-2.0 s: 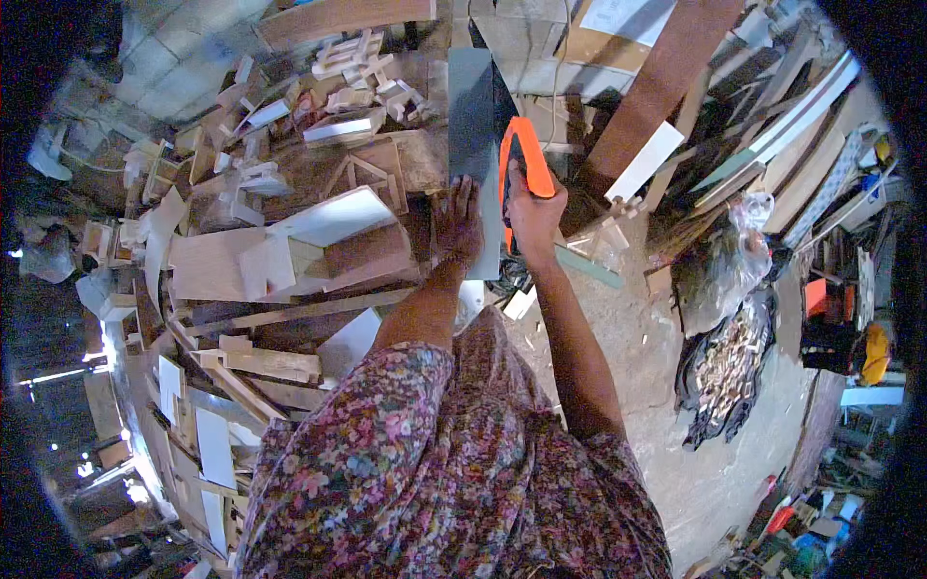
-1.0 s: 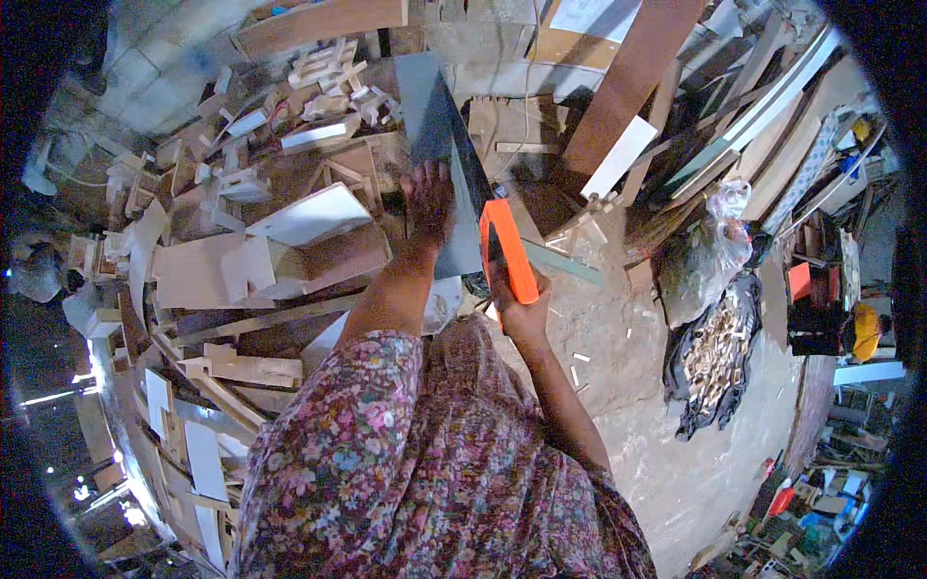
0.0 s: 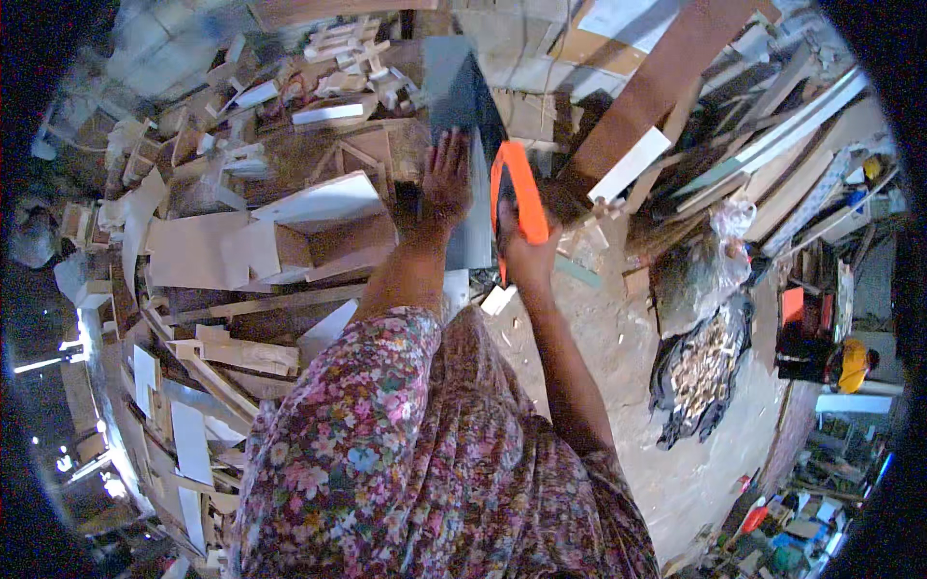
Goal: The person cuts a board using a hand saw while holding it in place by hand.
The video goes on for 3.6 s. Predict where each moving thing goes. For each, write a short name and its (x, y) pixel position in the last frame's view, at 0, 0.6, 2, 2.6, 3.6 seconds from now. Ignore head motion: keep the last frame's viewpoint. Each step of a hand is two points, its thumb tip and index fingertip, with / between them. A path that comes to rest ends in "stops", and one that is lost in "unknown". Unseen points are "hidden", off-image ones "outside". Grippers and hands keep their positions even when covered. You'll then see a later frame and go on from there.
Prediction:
hand saw with orange handle: (508, 151) (514, 209) (513, 190) (511, 195) (500, 134)
right hand: (502, 207)/(511, 212) (502, 279)/(510, 287) (507, 247)/(513, 257) (508, 256)/(512, 263) (495, 182)/(502, 188)

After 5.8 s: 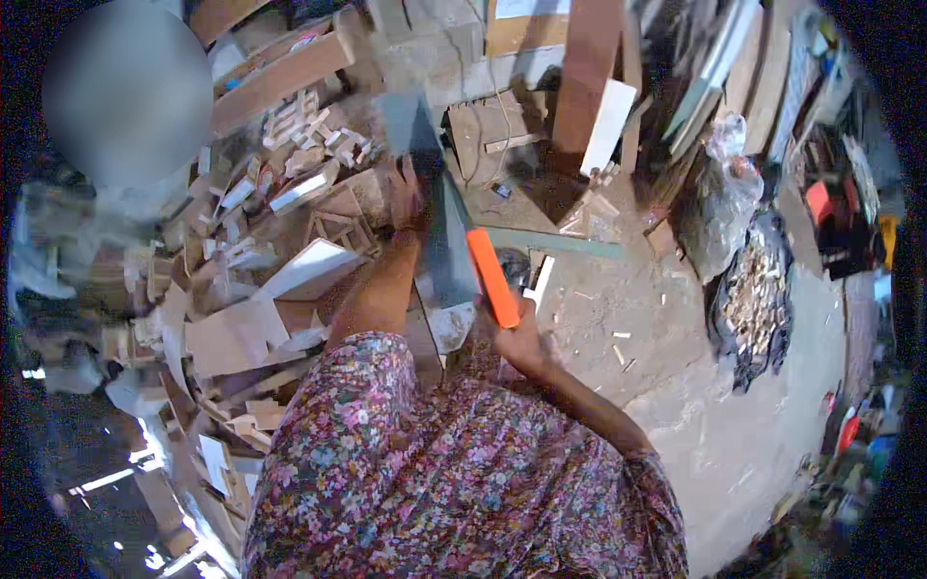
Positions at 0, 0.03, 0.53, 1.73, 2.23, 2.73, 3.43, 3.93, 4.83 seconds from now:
hand saw with orange handle: (475, 234) (471, 234) (464, 237) (482, 241) (486, 252) (468, 181) (464, 168) (461, 163) (484, 213)
left hand: (418, 171)/(402, 155) (418, 170)/(403, 155) (407, 166)/(395, 160) (436, 200)/(424, 170) stops
right hand: (482, 304)/(487, 304) (477, 306)/(482, 304) (459, 309)/(467, 306) (488, 305)/(496, 298) (492, 326)/(496, 317) (473, 235)/(478, 228) (471, 218)/(480, 227) (469, 211)/(477, 218) (490, 276)/(500, 282)

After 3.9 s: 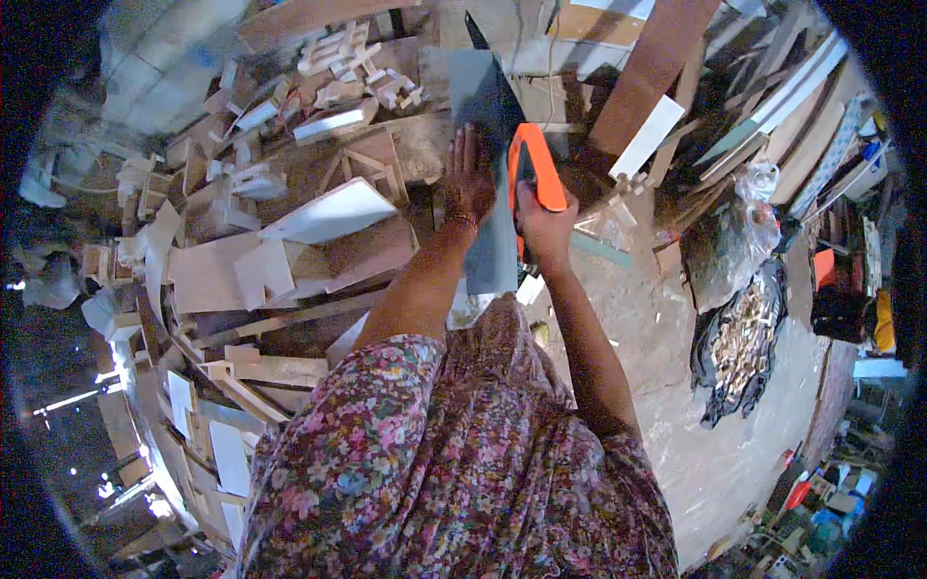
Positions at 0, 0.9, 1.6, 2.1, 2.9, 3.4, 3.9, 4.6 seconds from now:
hand saw with orange handle: (523, 135) (538, 193) (541, 203) (523, 152) (543, 200) (526, 153) (528, 133) (544, 179)
right hand: (519, 186)/(525, 196) (530, 261)/(538, 270) (532, 273)/(535, 277) (511, 218)/(516, 215) (531, 272)/(536, 267) (520, 225)/(526, 218) (523, 184)/(528, 189) (528, 251)/(533, 254)

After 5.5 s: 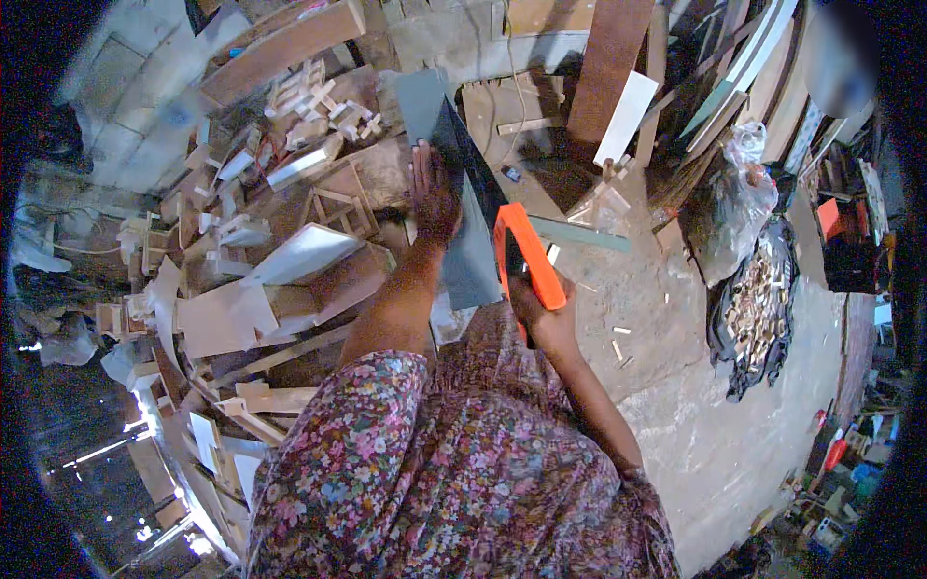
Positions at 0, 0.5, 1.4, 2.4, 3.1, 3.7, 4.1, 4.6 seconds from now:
hand saw with orange handle: (507, 210) (469, 150) (505, 207) (481, 166) (505, 207) (499, 190) (473, 144) (477, 146)
left hand: (442, 193)/(436, 165) (445, 175)/(432, 144) (454, 166)/(437, 138) (455, 166)/(433, 138) (453, 166)/(433, 138) (453, 164)/(434, 136) (448, 163)/(430, 137) (444, 158)/(426, 135)
right hand: (507, 278)/(513, 281) (471, 210)/(479, 211) (510, 267)/(517, 269) (488, 238)/(495, 235) (504, 281)/(512, 277) (503, 263)/(512, 267) (476, 200)/(483, 207) (485, 208)/(493, 209)

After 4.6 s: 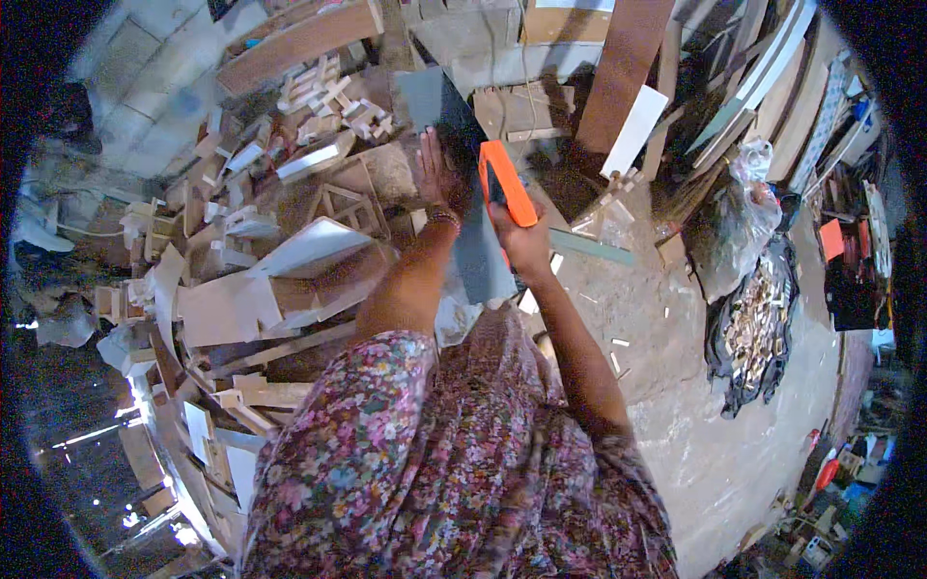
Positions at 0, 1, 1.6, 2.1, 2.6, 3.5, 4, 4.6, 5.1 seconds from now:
hand saw with orange handle: (490, 151) (519, 216) (517, 209) (508, 192) (487, 149) (517, 207) (499, 181) (489, 153) (462, 155)
left hand: (455, 161)/(438, 138) (463, 170)/(442, 138) (462, 170)/(442, 139) (462, 167)/(443, 136) (465, 161)/(443, 135) (465, 168)/(445, 139) (464, 170)/(443, 141) (453, 162)/(439, 136) (439, 172)/(432, 149)
right hand: (495, 213)/(502, 215) (522, 282)/(529, 285) (518, 280)/(524, 280) (511, 263)/(519, 261) (493, 207)/(500, 214) (521, 267)/(528, 271) (504, 258)/(512, 256) (490, 212)/(493, 218) (453, 219)/(460, 215)

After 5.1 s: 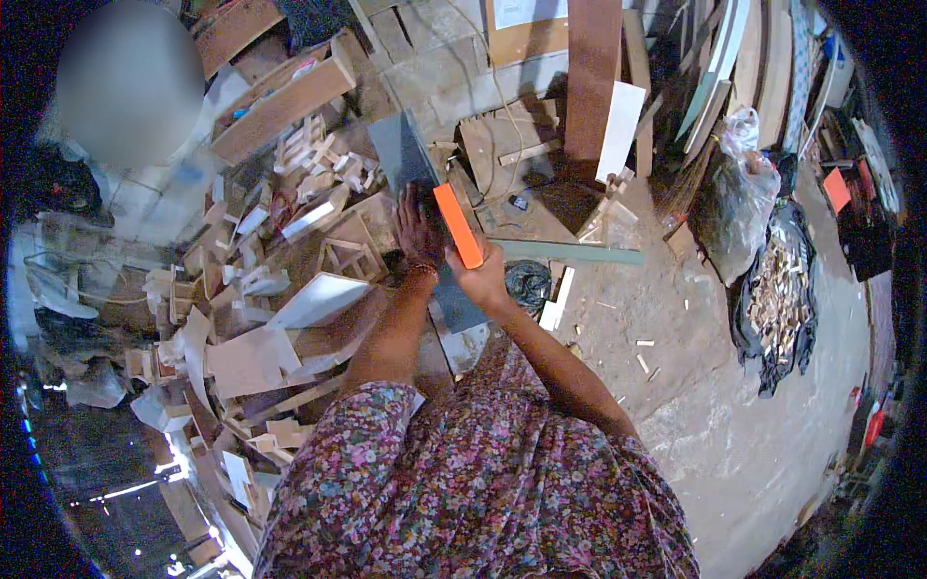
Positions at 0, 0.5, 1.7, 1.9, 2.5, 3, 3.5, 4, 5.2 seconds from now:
hand saw with orange handle: (443, 194) (479, 240) (457, 189) (490, 243) (474, 222) (461, 188) (454, 174) (480, 222) (492, 230)
right hand: (445, 254)/(452, 249) (491, 307)/(494, 305) (469, 244)/(477, 250) (505, 310)/(513, 315) (491, 296)/(496, 292) (473, 247)/(480, 244) (470, 229)/(477, 231) (490, 283)/(496, 278) (492, 293)/(499, 290)

